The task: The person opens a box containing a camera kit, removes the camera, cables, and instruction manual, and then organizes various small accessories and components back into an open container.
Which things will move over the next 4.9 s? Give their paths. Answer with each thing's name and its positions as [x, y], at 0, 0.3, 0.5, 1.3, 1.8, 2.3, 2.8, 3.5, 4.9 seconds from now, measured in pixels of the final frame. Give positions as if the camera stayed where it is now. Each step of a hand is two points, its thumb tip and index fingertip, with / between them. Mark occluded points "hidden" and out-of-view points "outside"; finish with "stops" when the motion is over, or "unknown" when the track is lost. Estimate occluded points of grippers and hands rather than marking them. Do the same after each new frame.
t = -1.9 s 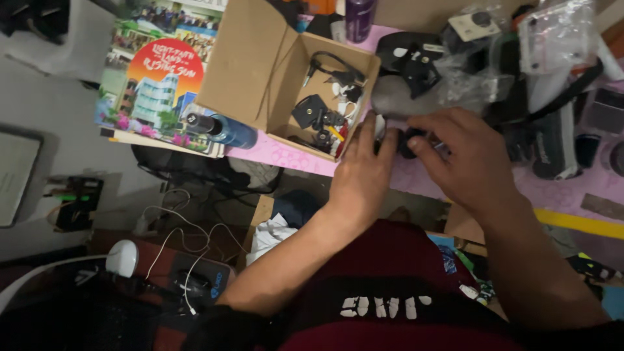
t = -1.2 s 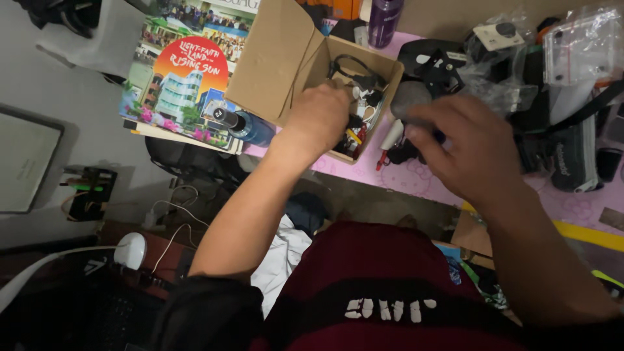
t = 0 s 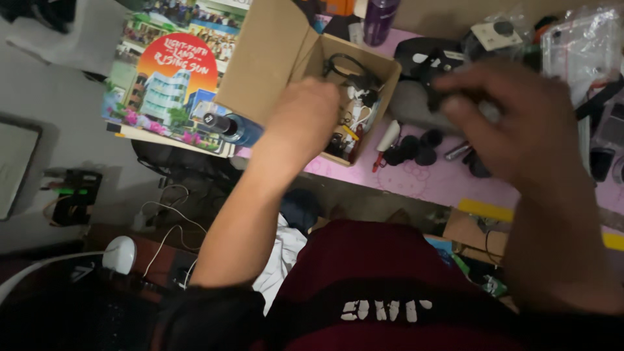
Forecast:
small yellow stick tool: [350, 133] [350, 133] [350, 133] [350, 133] [350, 133] [337, 75] [346, 117] stops
left hand: [327, 102]/[331, 99] [400, 189]/[412, 177] [412, 189]/[418, 182] [338, 112]/[336, 102] [340, 121]/[342, 120] [325, 90]/[326, 72] [332, 119]/[323, 112] [333, 144]/[317, 136] outside
right hand: [451, 105]/[444, 86] [449, 174]/[450, 158] [440, 180]/[446, 169] [411, 168]/[421, 148] [379, 148]/[364, 134] [378, 98]/[371, 80] [379, 136]/[374, 121] [357, 140]/[361, 131] outside

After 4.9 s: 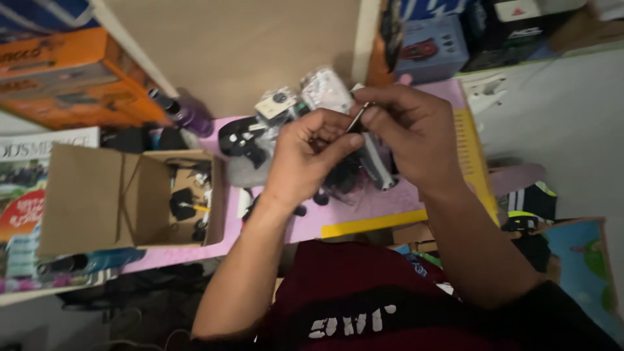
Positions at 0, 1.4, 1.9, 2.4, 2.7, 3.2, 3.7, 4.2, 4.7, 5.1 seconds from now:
short black cable: [187, 167] [187, 167] [184, 175] [164, 177] [153, 204] [192, 186] [279, 175] [273, 163] hidden hidden
black-headed thumb screw: [358, 117] hidden hidden hidden hidden hidden [169, 188] stops
left hand: [360, 139]/[354, 129] [138, 197]/[140, 191] [190, 202]/[197, 172] [151, 198]/[156, 171] [129, 207]/[128, 195] [172, 222]/[158, 199] [289, 237]/[244, 192] [272, 250]/[263, 219] [185, 201]/[188, 196] [197, 203]/[200, 198]
right hand: [368, 111]/[362, 94] [254, 148]/[252, 135] [202, 187]/[201, 174] [211, 185]/[210, 174] [188, 201]/[177, 178] [196, 189]/[187, 180] [290, 166]/[281, 158] [288, 165]/[278, 150] [205, 197]/[203, 190] [207, 199]/[211, 193]

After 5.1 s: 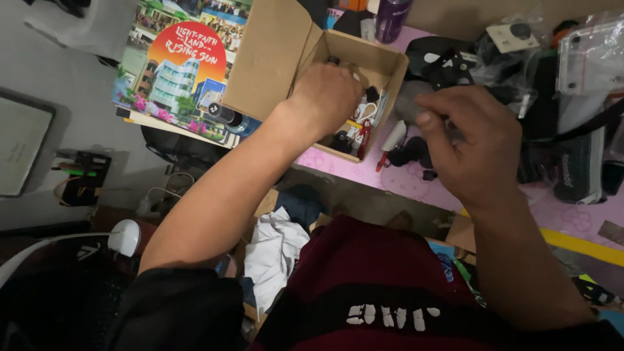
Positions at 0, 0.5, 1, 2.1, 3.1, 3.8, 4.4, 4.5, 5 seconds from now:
black square mounting plate: [344, 103] [347, 98] [356, 90] hidden hidden [409, 145] stops
small yellow stick tool: [355, 125] [361, 94] [432, 89] [478, 149] [474, 150] hidden hidden hidden hidden
coiled white USB cable: [367, 111] [367, 111] [367, 111] [367, 111] [367, 111] [367, 111] [367, 111] [367, 111] [361, 100]
left hand: [341, 100]/[343, 97] [346, 82]/[348, 76] [366, 91]/[371, 64] [423, 155]/[431, 143] [416, 157]/[432, 135] [336, 124]/[335, 109] [348, 118]/[354, 111] [345, 111]/[352, 101] [356, 121]/[361, 110]
right hand: [421, 110]/[425, 105] [419, 109]/[422, 101] [441, 90]/[442, 86] [473, 157]/[478, 146] [475, 162]/[480, 150] [404, 144]/[406, 122] [382, 146]/[380, 131] stops

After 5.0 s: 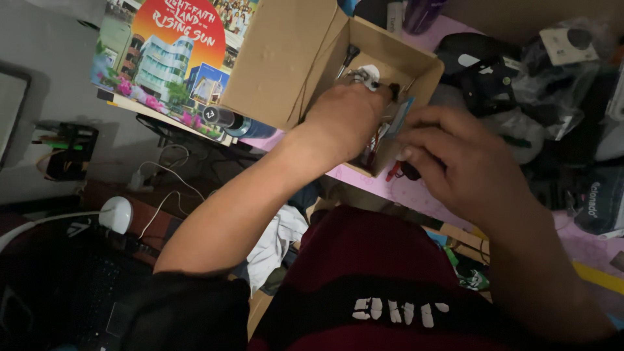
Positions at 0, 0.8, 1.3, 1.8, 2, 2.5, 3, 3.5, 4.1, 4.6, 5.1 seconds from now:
coiled white USB cable: [376, 106] [373, 78] [418, 123] [428, 136] [418, 154] [426, 136] [449, 120] [435, 126] [419, 137] stops
coiled red cable: [371, 146] [371, 146] hidden hidden hidden hidden hidden hidden hidden [377, 101] [366, 86]
left hand: [368, 120]/[374, 107] [344, 119]/[355, 85] [394, 148]/[401, 130] [394, 171]/[428, 140] [414, 173]/[429, 146] [404, 149]/[412, 120] [364, 126]/[365, 117] [363, 132]/[366, 129] [361, 149]/[363, 136] [367, 109]/[360, 101] [350, 142]/[353, 123]
right hand: [405, 155]/[403, 139] [470, 130]/[473, 112] [449, 129]/[443, 86] [450, 126]/[444, 112] [429, 137]/[413, 127] [424, 153]/[413, 143] [440, 132]/[433, 129] [430, 140]/[425, 130] [420, 149]/[412, 133] [422, 146]/[414, 137] [417, 147]/[411, 134]

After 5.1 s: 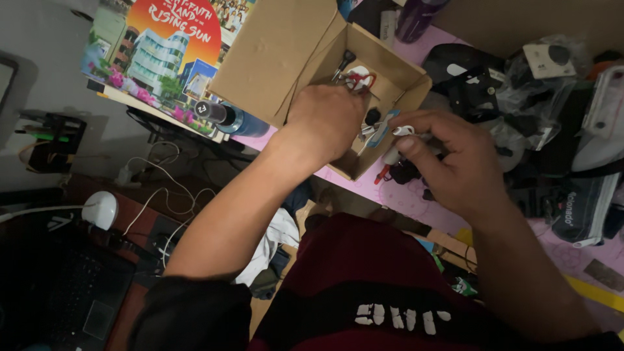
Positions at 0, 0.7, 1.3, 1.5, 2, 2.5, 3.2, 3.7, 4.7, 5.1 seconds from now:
coiled white USB cable: [404, 131] [451, 117] [513, 139] [531, 145] [584, 150] [525, 157] [478, 134] [450, 121] [456, 151] [456, 151]
coiled white USB cable: [367, 131] [376, 110] [475, 141] [491, 150] [512, 171] [504, 157] [473, 144] [444, 127] [444, 150] [444, 150]
coiled red cable: [362, 82] [362, 82] [362, 82] [362, 82] [362, 82] [362, 82] [362, 82] [362, 82] [352, 67] [346, 58]
white round mount: [358, 76] [358, 76] [358, 76] [358, 76] [358, 76] [358, 76] [358, 76] [358, 76] [356, 59] [355, 46]
left hand: [340, 136]/[344, 119] [362, 139]/[362, 125] [468, 174]/[465, 164] [484, 184]/[477, 171] [491, 178]/[517, 153] [489, 183]/[489, 161] [463, 158]/[454, 157] [452, 158]/[450, 149] [350, 75]/[351, 67] [346, 61]/[338, 54]
right hand: [402, 139]/[397, 128] [444, 134]/[442, 127] [510, 142]/[495, 132] [531, 146]/[513, 134] [579, 153]/[578, 128] [523, 162]/[532, 135] [482, 147]/[490, 128] [456, 129]/[460, 122] [370, 189]/[367, 166] [422, 142]/[427, 126]

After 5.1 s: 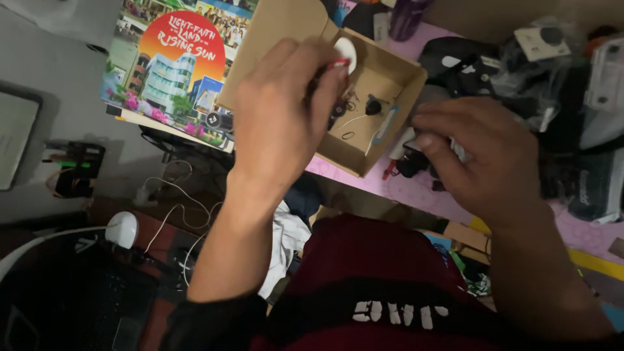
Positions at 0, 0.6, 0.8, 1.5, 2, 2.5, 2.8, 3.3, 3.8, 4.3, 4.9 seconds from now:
coiled red cable: [338, 65] [297, 104] [335, 97] [339, 104] [268, 104] [272, 100] [283, 94] [306, 97] hidden hidden hidden
white round mount: [345, 55] [307, 92] [345, 88] [397, 86] [445, 87] [475, 80] [480, 95] [501, 100] hidden hidden hidden
small round black piece: [372, 106] [372, 106] [372, 106] [372, 106] [372, 106] [372, 106] [372, 106] [372, 106] [372, 106] [361, 95] [340, 73]
left hand: [339, 68]/[331, 62] [301, 106]/[297, 99] [336, 99]/[335, 89] [332, 104]/[341, 91] [254, 104]/[264, 101] [258, 100]/[266, 99] [267, 93]/[278, 89] [312, 101]/[314, 90] [369, 133]/[377, 121] [368, 130]/[381, 106] [345, 88]/[332, 71]
right hand: [418, 137]/[421, 122] [414, 137]/[419, 121] [410, 144]/[412, 116] [394, 114]/[394, 66] [440, 107]/[440, 71] [471, 91]/[467, 62] [482, 103]/[479, 64] [504, 107]/[495, 84] [420, 136]/[425, 109] [400, 142]/[416, 106] [399, 138]/[410, 102]

